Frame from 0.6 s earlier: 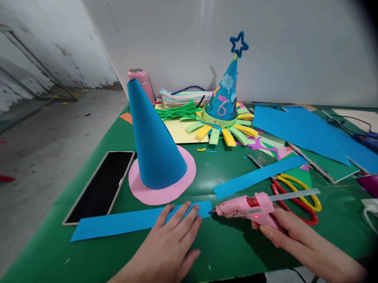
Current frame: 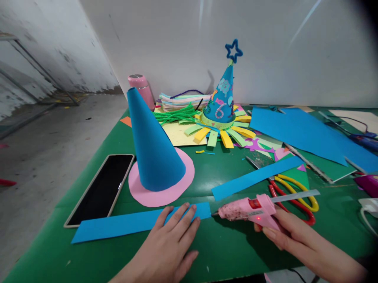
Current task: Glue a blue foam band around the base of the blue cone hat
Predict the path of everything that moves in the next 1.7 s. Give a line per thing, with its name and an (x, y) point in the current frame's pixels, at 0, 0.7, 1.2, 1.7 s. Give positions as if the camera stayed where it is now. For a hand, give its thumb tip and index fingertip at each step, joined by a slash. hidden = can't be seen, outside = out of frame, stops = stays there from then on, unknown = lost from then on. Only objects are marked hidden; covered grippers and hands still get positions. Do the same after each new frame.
pink hot glue gun: (252, 211) (315, 189) (323, 194) (334, 198)
blue foam strip: (141, 222) (108, 227) stops
blue foam strip: (258, 176) (263, 175) (264, 177) (266, 176)
left hand: (193, 250)/(203, 222) (240, 194)/(232, 184) (243, 197)/(240, 183) (248, 185)/(252, 179)
right hand: (267, 231)/(252, 212) (320, 202)/(304, 200) (328, 208)/(309, 205) (342, 216)/(321, 210)

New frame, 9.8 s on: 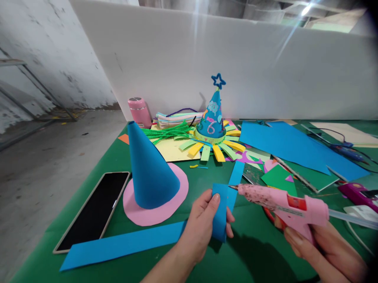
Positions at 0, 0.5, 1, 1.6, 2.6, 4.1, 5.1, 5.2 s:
pink hot glue gun: hidden (303, 166) (284, 168) stops
blue foam strip: (227, 200) (227, 202) (239, 197) (242, 228) (267, 212) (260, 210) stops
left hand: (221, 193)/(223, 205) (224, 198)/(227, 206) (241, 214)/(251, 223) (243, 228)/(274, 247) (185, 236)/(195, 232) (188, 242)/(199, 235) (195, 245)/(206, 232) (196, 245)/(206, 232)

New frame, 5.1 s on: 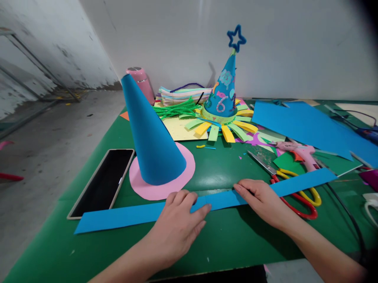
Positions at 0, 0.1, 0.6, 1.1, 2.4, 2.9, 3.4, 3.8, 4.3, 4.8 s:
left hand: (202, 219)/(213, 208) (202, 219)/(212, 209) (204, 218)/(213, 207) (193, 220)/(211, 210) (200, 225)/(210, 210) (197, 223)/(202, 215) (194, 218)/(210, 201) (196, 214)/(210, 199) (197, 218)/(206, 199) (195, 213)/(208, 199)
right hand: (235, 188)/(249, 201) (235, 187)/(249, 201) (229, 206)/(216, 199) (221, 207)/(207, 204) (204, 193)/(211, 184) (217, 196)/(209, 193) (215, 229)/(205, 210) (215, 232)/(206, 211) (208, 224)/(206, 204) (218, 229)/(208, 208)

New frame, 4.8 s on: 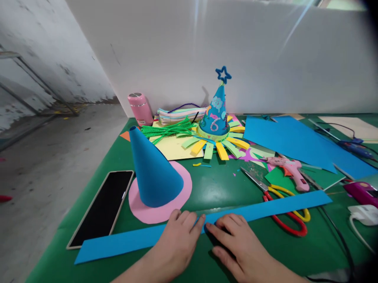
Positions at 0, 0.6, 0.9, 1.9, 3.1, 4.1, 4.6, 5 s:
blue foam strip: (269, 208) (269, 209) (270, 207) (270, 209) (269, 209) (269, 211) (277, 216) (288, 240)
left hand: (194, 236)/(206, 220) (193, 235)/(206, 218) (195, 237)/(207, 217) (196, 237)/(205, 221) (197, 237)/(207, 218) (196, 236)/(207, 219) (196, 233)/(197, 225) (203, 252)/(203, 233)
right hand: (215, 252)/(206, 231) (212, 255)/(203, 229) (212, 254)/(205, 232) (213, 259)/(205, 238) (213, 261)/(204, 236) (213, 265)/(203, 233) (216, 233)/(213, 220) (216, 247)/(216, 239)

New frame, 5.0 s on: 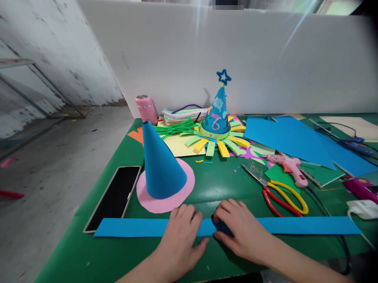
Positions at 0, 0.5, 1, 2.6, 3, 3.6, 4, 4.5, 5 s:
blue foam strip: (151, 227) (148, 238) (148, 238) (174, 226) (161, 224) (145, 220) (136, 218) (156, 217) (158, 214)
blue foam strip: (283, 226) (279, 217) (282, 222) (237, 197) (240, 126) (230, 187) (234, 190) (211, 174) (201, 172)
blue cone hat with pink brim: (161, 170) (161, 170) (161, 170) (161, 170) (161, 170) (161, 170) (161, 170) (188, 183) (181, 172)
left hand: (205, 237)/(205, 221) (209, 239)/(205, 225) (208, 239)/(205, 221) (168, 235)/(166, 249) unknown
right hand: (217, 233)/(217, 226) (217, 234)/(216, 225) (215, 234)/(212, 225) (231, 198)/(227, 200) (230, 133)/(221, 127) (203, 170)/(203, 165) (217, 177)/(212, 172) (210, 200)/(205, 163) (196, 194)/(191, 164)

